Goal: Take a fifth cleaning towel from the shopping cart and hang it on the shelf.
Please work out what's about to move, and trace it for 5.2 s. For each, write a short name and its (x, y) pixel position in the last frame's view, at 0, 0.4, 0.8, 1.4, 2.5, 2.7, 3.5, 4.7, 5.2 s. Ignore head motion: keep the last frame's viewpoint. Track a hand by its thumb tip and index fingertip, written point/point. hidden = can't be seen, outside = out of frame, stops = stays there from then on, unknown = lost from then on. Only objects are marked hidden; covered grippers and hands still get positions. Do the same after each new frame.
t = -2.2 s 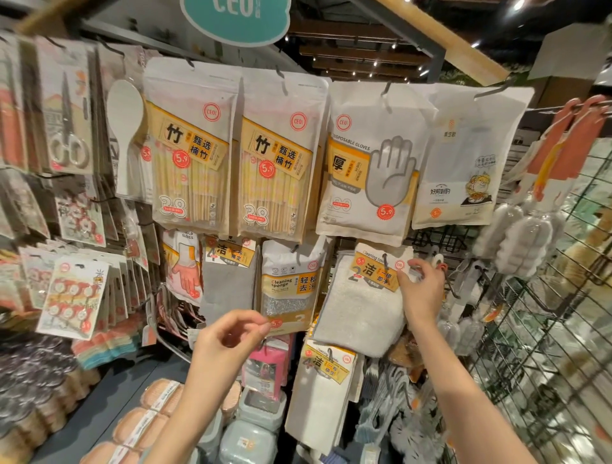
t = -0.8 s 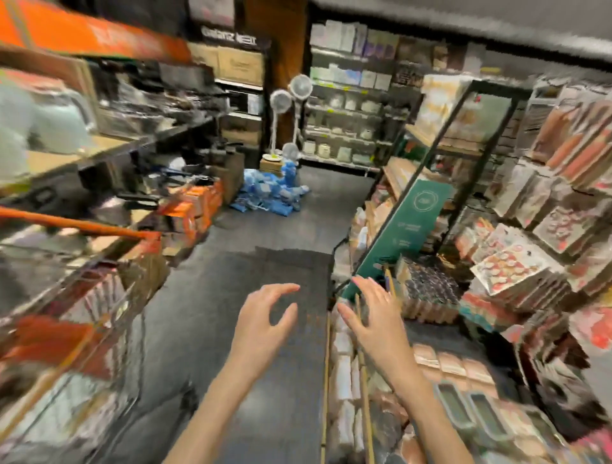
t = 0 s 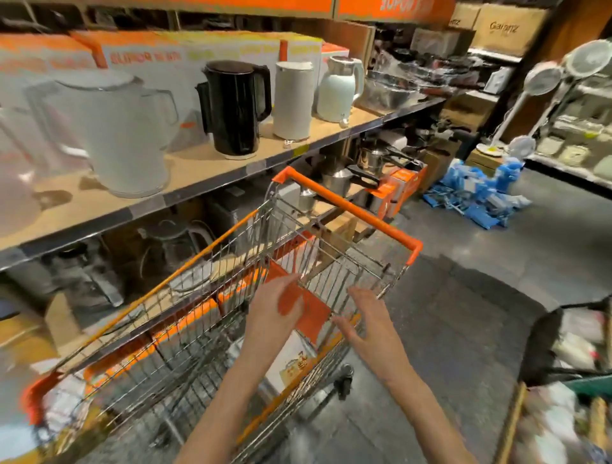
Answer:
stack of cleaning towel packs: (285, 362) (285, 362) (285, 362) (285, 362) (271, 346) (271, 345) (271, 349) (292, 306) (295, 272)
left hand: (304, 297)/(304, 273) (280, 330)/(282, 310) (292, 373)/(296, 353) (308, 391)/(302, 358) (297, 369)/(305, 364) (300, 378)/(313, 367) (302, 388)/(313, 367) (288, 323)/(285, 298) (296, 277)/(277, 249)
right hand: (332, 314)/(345, 281) (313, 325)/(319, 303) (319, 336)/(318, 322) (323, 331)/(324, 321) (323, 333)/(324, 319) (324, 332)/(323, 319) (326, 315)/(323, 307) (314, 314)/(311, 301) (283, 319)/(304, 277)

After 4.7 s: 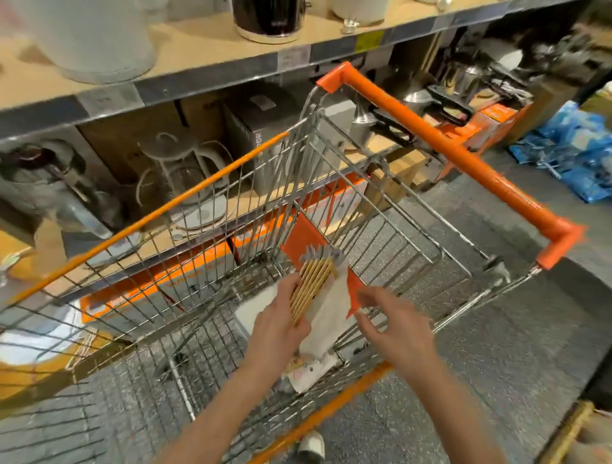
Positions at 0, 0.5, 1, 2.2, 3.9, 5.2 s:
stack of cleaning towel packs: (320, 301) (338, 265) (375, 295) (390, 304) hidden (429, 306)
small bunch of cleaning towel packs: (263, 316) (263, 316) (263, 316) (263, 316) (263, 316) (307, 298)
left hand: (310, 316)/(309, 283) (335, 262)/(304, 204) (403, 232)/(395, 178) (381, 230)/(355, 140) unknown
right hand: (353, 313)/(351, 290) (297, 346)/(350, 265) (355, 321)/(388, 264) (414, 272)/(529, 176) unknown

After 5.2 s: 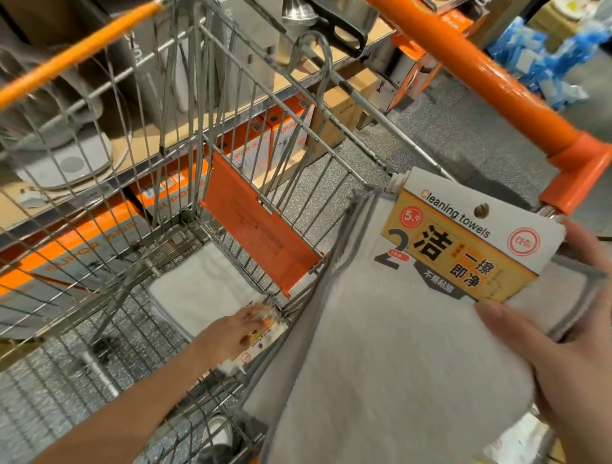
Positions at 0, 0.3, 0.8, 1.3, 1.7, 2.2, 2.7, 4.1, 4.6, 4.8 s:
stack of cleaning towel packs: (421, 335) (414, 338) (385, 352) hidden hidden hidden hidden hidden hidden hidden
small bunch of cleaning towel packs: (210, 297) (207, 295) (214, 268) (262, 275) (316, 260) hidden hidden hidden hidden hidden
left hand: (254, 332)/(269, 312) (229, 318)/(247, 310) (177, 258)/(206, 230) unknown
right hand: (476, 315)/(563, 221) (470, 318)/(558, 226) (449, 296)/(591, 212) unknown

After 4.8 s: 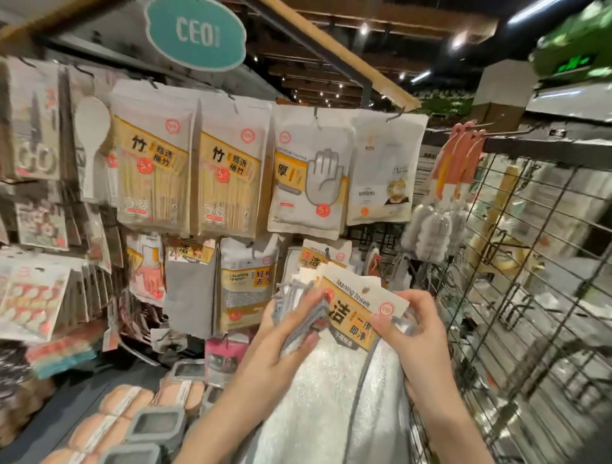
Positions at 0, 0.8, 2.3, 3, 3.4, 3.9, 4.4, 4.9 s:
stack of cleaning towel packs: (335, 378) (318, 357) (244, 351) (251, 338) (266, 339) (275, 339) (270, 336) (240, 333)
white cleaning towel pack: (335, 368) (326, 333) (323, 301) (320, 282) (325, 239) stops
white cleaning towel pack: hidden hidden (243, 330) (247, 305) (270, 288) (282, 291) (297, 270) (307, 256)
right hand: (366, 318)/(387, 301) (367, 295)/(377, 286) (341, 266)/(348, 255) (334, 260)/(342, 252) (290, 278)/(291, 256) (296, 296)/(306, 279) (314, 284)/(318, 268) (325, 281)/(328, 267)

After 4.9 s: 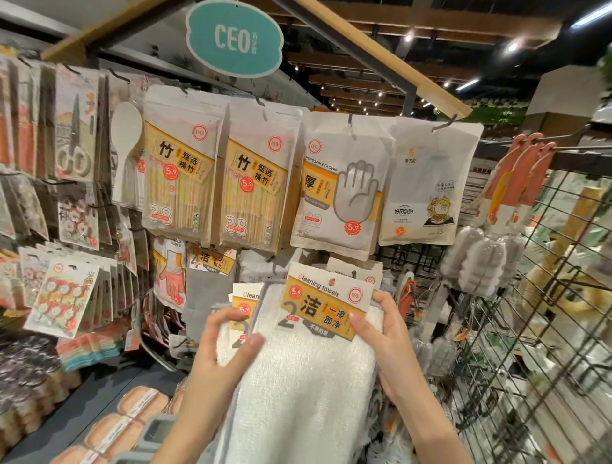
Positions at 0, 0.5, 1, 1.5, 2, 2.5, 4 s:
stack of cleaning towel packs: (244, 373) (249, 375) (251, 375) (265, 369) (275, 364) (284, 374) (241, 399)
white cleaning towel pack: (306, 364) (347, 346) (347, 335) (350, 312) (356, 297) stops
white cleaning towel pack: hidden (247, 373) (249, 367) (264, 357) (276, 354) (287, 376) (312, 381)
left hand: (258, 341)/(248, 310) (235, 348)/(218, 326) (239, 350)/(220, 324) (250, 343)/(236, 313) (264, 339)/(248, 306) (276, 335)/(256, 298) (270, 363)/(249, 320)
right hand: (349, 314)/(354, 297) (372, 303)/(381, 290) (370, 303)/(378, 290) (369, 288)/(382, 285) (362, 291)/(365, 282) (310, 302)/(316, 279) (345, 307)/(351, 287)

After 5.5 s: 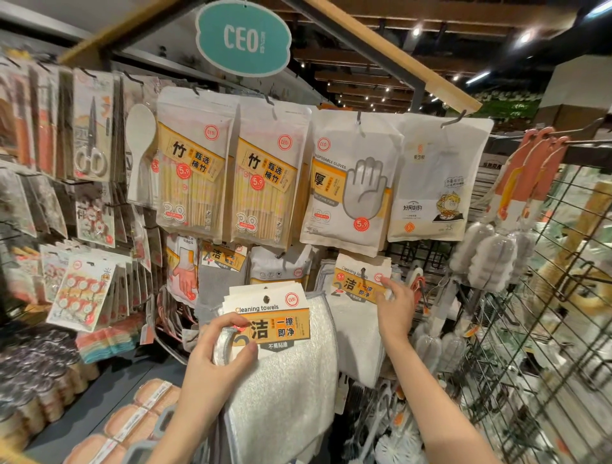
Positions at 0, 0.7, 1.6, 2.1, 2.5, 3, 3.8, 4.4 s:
stack of cleaning towel packs: (277, 373) (304, 373) (298, 383) (264, 375) (265, 365) (275, 367) (294, 364) (294, 371)
white cleaning towel pack: (358, 316) (370, 284) (370, 284) (370, 284) hidden hidden hidden hidden
white cleaning towel pack: (277, 373) (309, 373) (313, 379) (345, 355) (352, 336) (360, 317) (364, 295) (364, 295)
left hand: (256, 347)/(251, 327) (285, 340)/(263, 292) (290, 341)/(278, 315) (264, 343)/(247, 325) (254, 340)/(240, 319) (259, 340)/(245, 322) (280, 339)/(258, 295) (280, 342)/(261, 315)
right hand: (379, 290)/(380, 277) (327, 309)/(332, 285) (336, 314)/(346, 303) (374, 302)/(384, 289) (377, 293)/(389, 279) (376, 286)/(380, 282) (342, 287)/(341, 274) (315, 321)/(333, 301)

